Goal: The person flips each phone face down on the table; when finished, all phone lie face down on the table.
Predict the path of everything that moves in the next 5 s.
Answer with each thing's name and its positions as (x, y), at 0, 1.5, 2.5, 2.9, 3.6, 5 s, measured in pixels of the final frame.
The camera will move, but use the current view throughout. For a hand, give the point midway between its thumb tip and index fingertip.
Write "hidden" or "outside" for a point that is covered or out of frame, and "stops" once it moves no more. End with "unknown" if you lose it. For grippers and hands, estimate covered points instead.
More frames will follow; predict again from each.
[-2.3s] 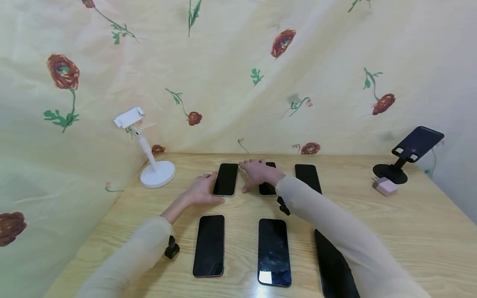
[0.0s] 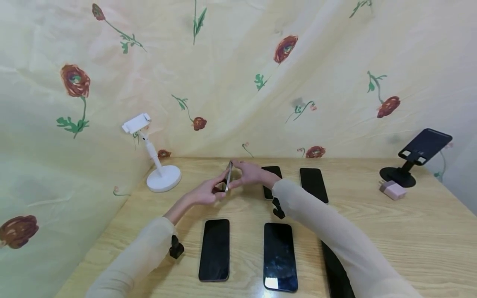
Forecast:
pale blue smartphone: (228, 177) (222, 185) stops
left hand: (235, 181) (226, 188) (225, 194) (225, 195) (258, 188) (284, 191)
right hand: (237, 172) (234, 186) (234, 188) (235, 188) (291, 177) (290, 181)

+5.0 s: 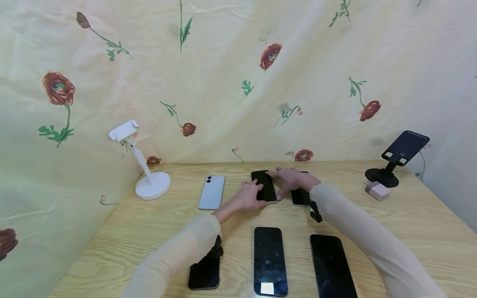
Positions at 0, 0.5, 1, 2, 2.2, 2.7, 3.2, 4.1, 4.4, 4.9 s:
white smartphone: (264, 187) (263, 186) (262, 183) (259, 180) (258, 179) (255, 179) (251, 181) (251, 184) stops
left hand: (274, 194) (273, 192) (271, 190) (267, 184) (267, 184) (263, 183) (259, 183) (257, 187) (257, 193) (255, 196)
right hand: (279, 184) (278, 183) (276, 179) (269, 175) (267, 175) (263, 174) (258, 176) (260, 187) stops

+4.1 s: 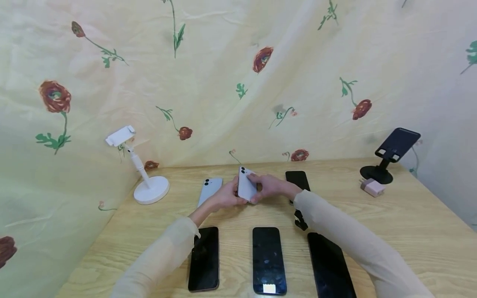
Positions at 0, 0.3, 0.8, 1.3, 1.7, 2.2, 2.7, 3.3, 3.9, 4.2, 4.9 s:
left hand: (253, 187) (253, 194) (252, 196) (252, 196) (251, 195) (252, 201) (271, 191) (308, 196) stops

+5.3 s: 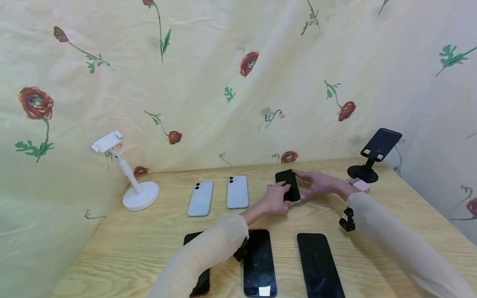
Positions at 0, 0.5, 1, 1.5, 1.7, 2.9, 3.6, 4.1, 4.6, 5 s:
white smartphone: (288, 186) (288, 184) (285, 183) (282, 182) (280, 181) (280, 190) stops
left hand: (299, 193) (298, 191) (295, 188) (292, 185) (290, 184) (281, 190) (279, 191) (279, 192) (280, 194) (276, 201)
right hand: (303, 184) (302, 181) (299, 178) (293, 176) (289, 176) (287, 189) stops

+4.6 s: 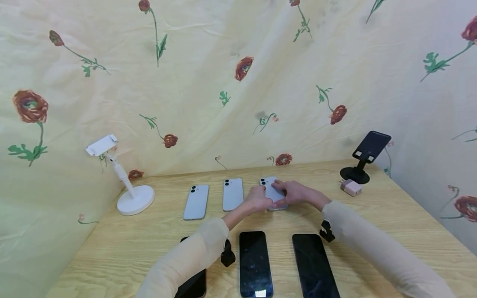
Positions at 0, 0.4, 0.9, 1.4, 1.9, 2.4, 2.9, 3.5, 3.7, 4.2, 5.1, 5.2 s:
pink smartphone: (193, 274) (193, 274) (193, 274) (193, 274) (189, 266) (189, 266) (190, 266) (188, 264) (186, 264) (182, 264) (175, 264) (174, 264)
left hand: (275, 196) (271, 202) (207, 239) (194, 269) (197, 271) (201, 272) (202, 272) (198, 271) (197, 271) (192, 268) (185, 264) (184, 264)
right hand: (280, 194) (280, 194) (265, 200) (229, 240) (210, 255) (208, 259) (207, 261) (203, 254) (201, 252) (195, 249) (184, 252) (184, 254)

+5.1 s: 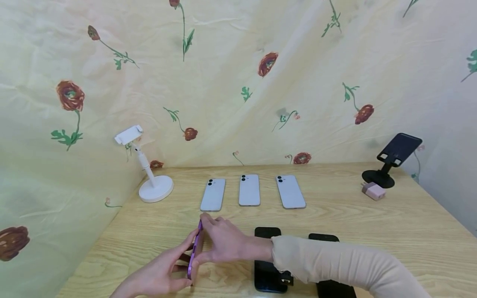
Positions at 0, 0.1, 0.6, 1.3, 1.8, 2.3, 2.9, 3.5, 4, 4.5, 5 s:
left hand: (203, 254) (202, 253) (200, 252) (198, 252) (194, 253) (189, 254) (187, 256) (188, 258) (192, 259) (193, 261) (222, 257)
right hand: (202, 242) (202, 244) (201, 242) (202, 247) (201, 249) (203, 251) (202, 254) (201, 255) (202, 256) (205, 256) (258, 234)

